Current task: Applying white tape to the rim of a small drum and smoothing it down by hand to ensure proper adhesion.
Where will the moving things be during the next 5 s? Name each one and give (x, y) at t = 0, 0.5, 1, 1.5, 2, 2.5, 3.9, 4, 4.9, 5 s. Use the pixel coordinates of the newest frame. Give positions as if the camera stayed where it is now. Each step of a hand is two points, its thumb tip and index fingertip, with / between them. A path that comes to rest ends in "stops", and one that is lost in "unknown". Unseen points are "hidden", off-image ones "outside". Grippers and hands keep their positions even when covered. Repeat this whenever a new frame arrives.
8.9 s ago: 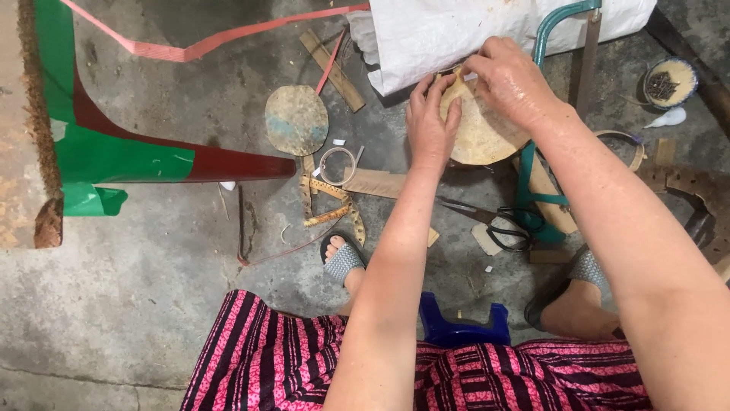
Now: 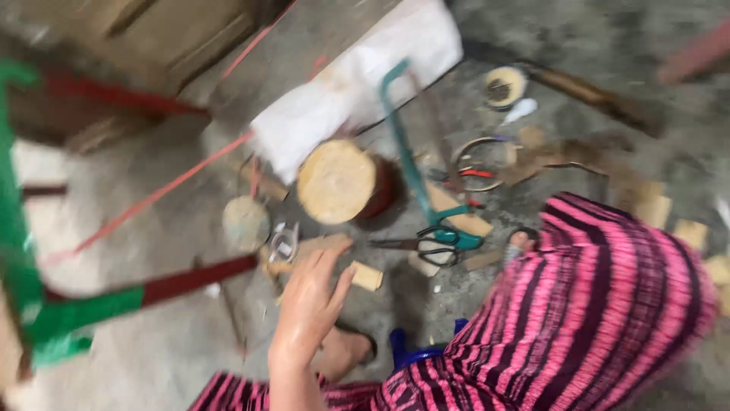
roll of white tape: hidden hidden (485, 94) (312, 205) (334, 228) (346, 228) (284, 166) (286, 165) (293, 157) (292, 157)
left hand: (352, 274)/(347, 245) (356, 276)/(355, 246) (372, 276)/(366, 238) (331, 235)/(296, 210) (326, 238)/(332, 215) (343, 231)/(351, 222) (316, 157)/(313, 141) (318, 159)/(316, 141) (321, 153)/(320, 133) (321, 151)/(319, 132)

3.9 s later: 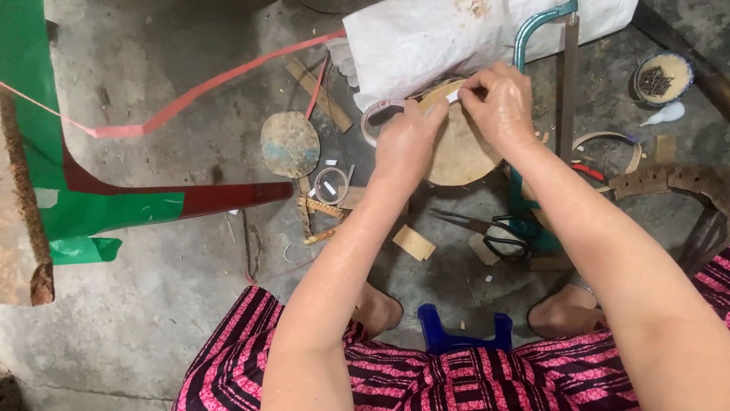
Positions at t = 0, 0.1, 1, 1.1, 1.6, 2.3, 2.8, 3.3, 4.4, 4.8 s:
roll of white tape: (386, 122) (386, 121) (393, 112) (393, 111) (393, 109) hidden hidden hidden hidden hidden
large black-handled scissors: (485, 228) (485, 228) (485, 228) (485, 228) (485, 228) (490, 220) (497, 238) (532, 215) (469, 155) (467, 154)
left hand: (429, 123)/(435, 102) (429, 126)/(436, 102) (431, 118)/(439, 91) (432, 115)/(439, 90) (431, 116)/(439, 90) (420, 111)/(421, 94) (413, 105)/(412, 99) (414, 97)/(413, 92) stops
right hand: (465, 91)/(468, 94) (465, 92)/(468, 94) (467, 92)/(472, 92) (467, 92)/(473, 92) (483, 81)/(500, 62) (514, 234)/(516, 217) (517, 247)/(512, 238) (535, 246)/(510, 229) (482, 169)/(464, 181) (480, 167)/(465, 186)

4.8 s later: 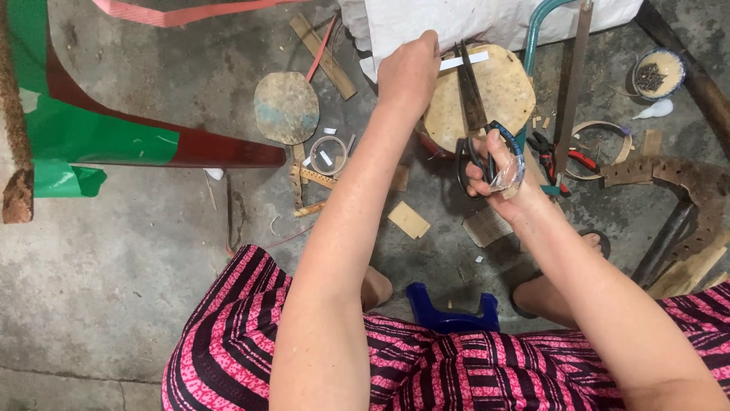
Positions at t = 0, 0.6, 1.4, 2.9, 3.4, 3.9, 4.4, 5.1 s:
large black-handled scissors: (477, 126) (473, 131) (453, 218) stops
left hand: (433, 57)/(430, 58) (400, 62)/(402, 55) (456, 99)/(447, 57) (488, 98)/(452, 53) (488, 97)/(452, 53) (487, 98)/(451, 53) (486, 99)/(450, 55) (474, 58)/(471, 58)
right hand: (499, 131)/(477, 154) (489, 140)/(465, 145) (464, 234)/(465, 202) (480, 56)/(482, 47) (480, 57)/(482, 46) (482, 57)/(482, 45) (491, 41)/(486, 35) (505, 79)/(511, 50)

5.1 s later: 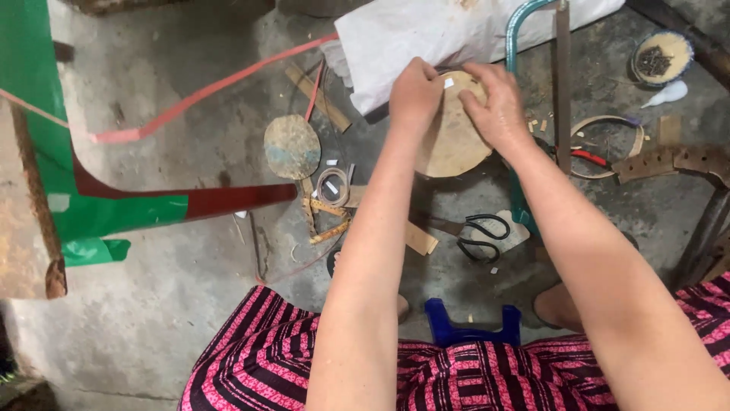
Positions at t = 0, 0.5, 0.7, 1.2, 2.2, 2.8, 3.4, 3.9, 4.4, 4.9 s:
left hand: (435, 80)/(433, 80) (442, 86)/(430, 83) (442, 87)/(429, 85) (437, 89)/(429, 86) (439, 93)/(430, 85) (443, 100)/(449, 83) (438, 106)/(447, 89) stops

